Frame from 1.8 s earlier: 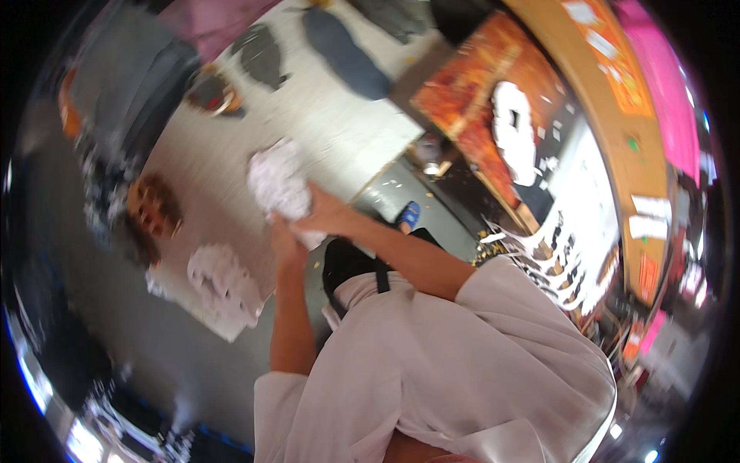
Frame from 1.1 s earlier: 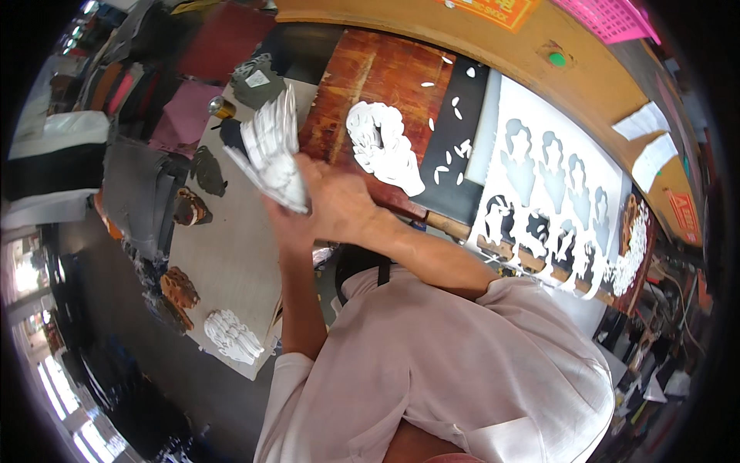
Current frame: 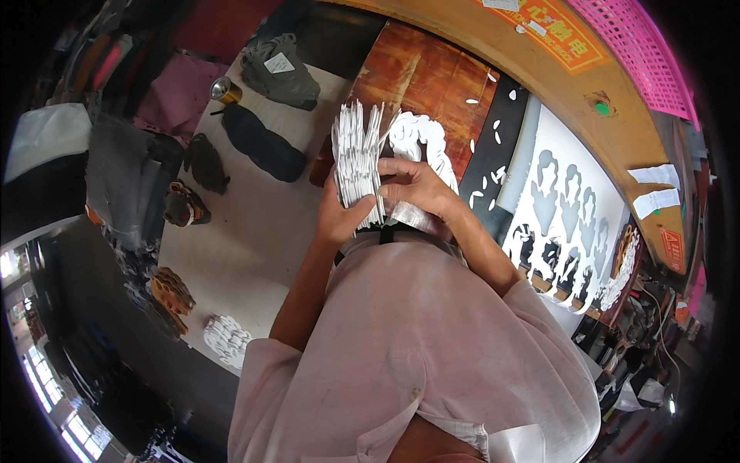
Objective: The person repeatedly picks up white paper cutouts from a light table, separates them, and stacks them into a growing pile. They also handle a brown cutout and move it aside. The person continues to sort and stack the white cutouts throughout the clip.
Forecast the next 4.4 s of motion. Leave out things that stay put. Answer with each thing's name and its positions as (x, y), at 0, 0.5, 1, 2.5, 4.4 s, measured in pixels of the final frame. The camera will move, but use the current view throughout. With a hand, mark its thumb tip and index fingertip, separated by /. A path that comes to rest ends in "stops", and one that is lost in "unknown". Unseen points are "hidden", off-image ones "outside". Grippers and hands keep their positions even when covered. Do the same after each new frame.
right hand: (381, 192)/(375, 167) (386, 188)/(384, 154) (378, 192)/(382, 160) (370, 188)/(378, 180) (370, 190)/(374, 176)

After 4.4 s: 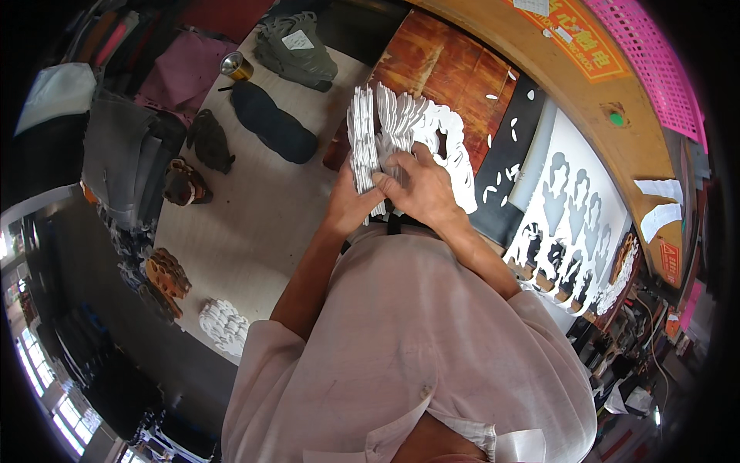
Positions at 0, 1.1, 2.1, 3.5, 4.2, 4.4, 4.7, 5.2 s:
thick stack of white cutouts: (377, 139) (376, 140) (377, 138) (376, 139) (429, 123) (491, 101) (430, 148) (329, 267)
thin stack of white cutouts: hidden hidden hidden hidden (336, 105) (372, 121) (364, 140) (364, 140)
left hand: (389, 186)/(377, 150) (379, 184)/(372, 153) (381, 187)/(372, 153) (378, 185)/(369, 152) (353, 155)/(340, 122) (385, 164)/(364, 127) (363, 161)/(386, 139) (275, 276)/(296, 263)
right hand: (387, 177)/(392, 162) (384, 175)/(388, 163) (397, 175)/(380, 154) (384, 177)/(387, 149) (439, 138)/(454, 92) (509, 133)/(532, 85) (457, 180)/(468, 111) (322, 266)/(310, 255)

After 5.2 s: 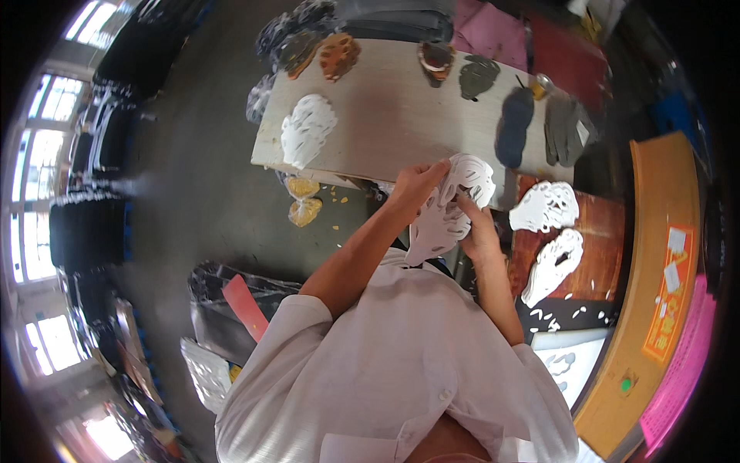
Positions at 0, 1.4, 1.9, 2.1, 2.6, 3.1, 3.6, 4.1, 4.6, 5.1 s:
thick stack of white cutouts: (449, 206) (321, 115) stops
stack of white cutouts: (553, 266) (553, 266) (541, 257) (536, 247) (543, 260) (584, 305) (547, 258) (567, 264) (562, 251) (573, 251)
thin stack of white cutouts: (545, 207) (545, 207) (552, 206) (551, 203) (561, 209) (575, 250) hidden hidden hidden hidden
left hand: (437, 157)/(440, 175) (332, 147)/(321, 128) (517, 216)/(511, 187) (516, 217)/(505, 188) (536, 207)/(535, 209) (561, 236)/(560, 246) (552, 230)/(550, 254) (564, 262)/(559, 260) (554, 265)/(569, 236) (563, 267)/(575, 236)
right hand: (463, 198)/(456, 186) (391, 173)/(395, 167) (541, 273)/(543, 281) (537, 262)/(535, 270) (553, 272)/(551, 268) (587, 322)/(587, 301) (555, 273)/(544, 273) (579, 275)/(573, 270) (578, 263)/(564, 257) (586, 265)/(572, 256)

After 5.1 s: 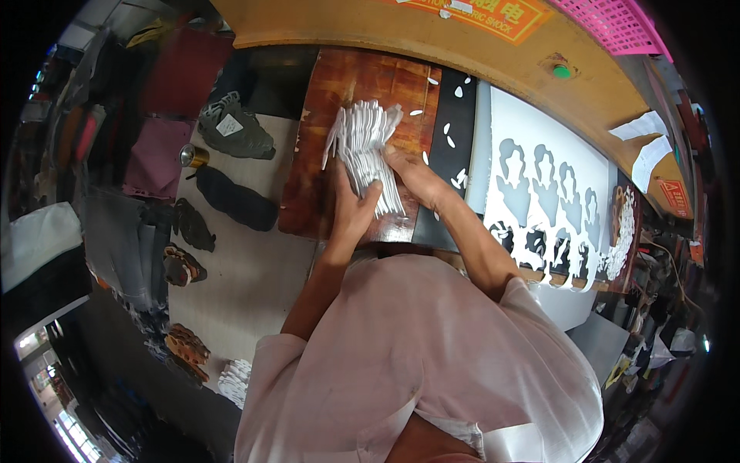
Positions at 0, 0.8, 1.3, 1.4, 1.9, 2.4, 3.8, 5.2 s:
stack of white cutouts: (368, 154) (343, 157) (357, 157) (356, 158) stops
left hand: (384, 182)/(350, 151) (355, 170)/(350, 159) (374, 185)/(363, 160) (372, 186)/(359, 162) (373, 185)/(366, 157) (376, 186)/(370, 164) (368, 190)/(360, 162) (377, 186)/(366, 158)
right hand: (384, 148)/(374, 153) (363, 199)/(365, 157) (375, 197)/(371, 169) (376, 195)/(374, 169) (378, 191)/(372, 173) (376, 182)/(373, 175) (379, 180)/(378, 169) (369, 161)/(382, 147)

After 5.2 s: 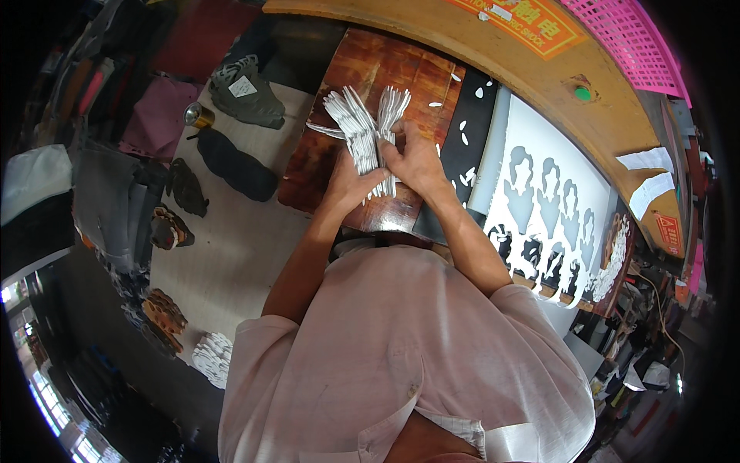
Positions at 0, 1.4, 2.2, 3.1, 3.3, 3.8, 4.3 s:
stack of white cutouts: (368, 139) (368, 135) (366, 135) (368, 135) (371, 134) (386, 130) (386, 130)
right hand: (382, 143)/(397, 132) (376, 147)/(393, 127) (373, 146)/(396, 125) (371, 151)/(397, 126) (379, 147)/(403, 124) (390, 145)/(415, 128) (384, 147)/(412, 126)

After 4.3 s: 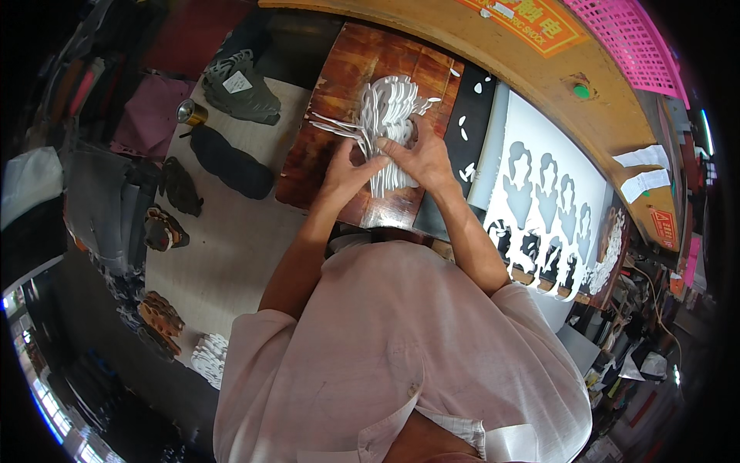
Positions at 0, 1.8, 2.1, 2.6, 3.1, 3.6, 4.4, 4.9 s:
stack of white cutouts: (385, 125) (372, 131) (366, 134) (366, 137) (366, 136) (369, 136) stops
left hand: (383, 157)/(371, 137) (391, 167)/(386, 138) (383, 167)/(376, 135) (380, 169)/(374, 141) (383, 167)/(378, 137) (382, 167)/(376, 138) (381, 159)/(371, 133) (385, 160)/(371, 132)
right hand: (384, 142)/(412, 121) (401, 148)/(404, 118) (395, 133)/(400, 125) (392, 132)/(395, 126) (385, 130)/(390, 139) (396, 135)/(392, 133) (391, 133)/(395, 134) (393, 132)/(392, 128)

